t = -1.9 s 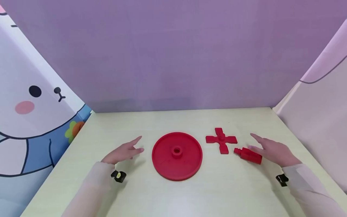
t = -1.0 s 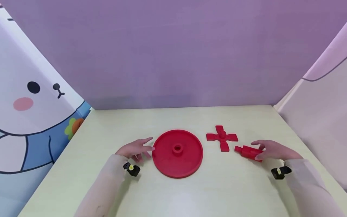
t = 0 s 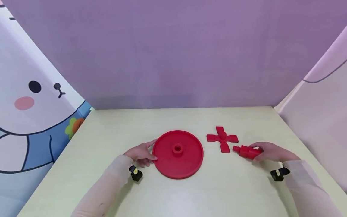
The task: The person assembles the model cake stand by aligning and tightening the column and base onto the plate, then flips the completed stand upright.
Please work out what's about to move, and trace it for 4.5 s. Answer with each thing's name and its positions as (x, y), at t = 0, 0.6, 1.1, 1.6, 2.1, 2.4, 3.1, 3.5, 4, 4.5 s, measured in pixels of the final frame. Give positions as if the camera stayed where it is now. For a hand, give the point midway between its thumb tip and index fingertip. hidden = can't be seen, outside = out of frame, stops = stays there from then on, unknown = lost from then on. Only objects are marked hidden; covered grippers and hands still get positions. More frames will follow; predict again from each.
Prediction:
red threaded column: (248, 153) (241, 152) (230, 149) (216, 145) (204, 143) (197, 143) (190, 142) (188, 143) (183, 142) (180, 144)
right hand: (250, 155) (244, 153) (233, 150) (217, 146) (206, 144) (200, 144) (191, 143) (189, 143) (182, 138) (176, 138)

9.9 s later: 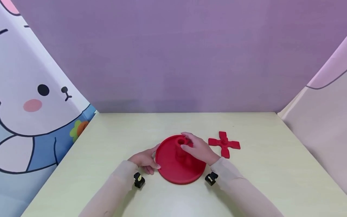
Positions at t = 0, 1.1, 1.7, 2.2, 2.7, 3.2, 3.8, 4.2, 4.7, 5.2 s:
right hand: (180, 141) (179, 143) (180, 143) (179, 143) (179, 144) (179, 144) (179, 146) (176, 148) (175, 146) (177, 148)

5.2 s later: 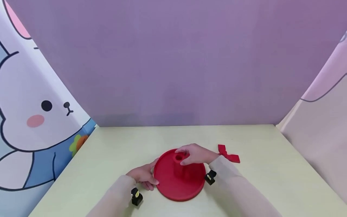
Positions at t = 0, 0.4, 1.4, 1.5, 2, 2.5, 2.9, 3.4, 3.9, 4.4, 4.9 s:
right hand: (176, 160) (176, 159) (177, 159) (177, 160) (182, 155) (210, 148) (226, 150) (230, 155) (229, 159) (229, 158) (225, 156)

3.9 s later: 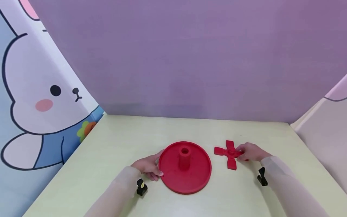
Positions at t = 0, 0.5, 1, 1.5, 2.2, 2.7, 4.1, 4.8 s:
red cross-shaped base: (231, 154) (231, 153) (227, 152) (230, 151) (208, 139) (194, 138) (180, 147) (181, 147)
right hand: (236, 157) (237, 156) (232, 154) (234, 150) (216, 136) (201, 138) (188, 154) (185, 156)

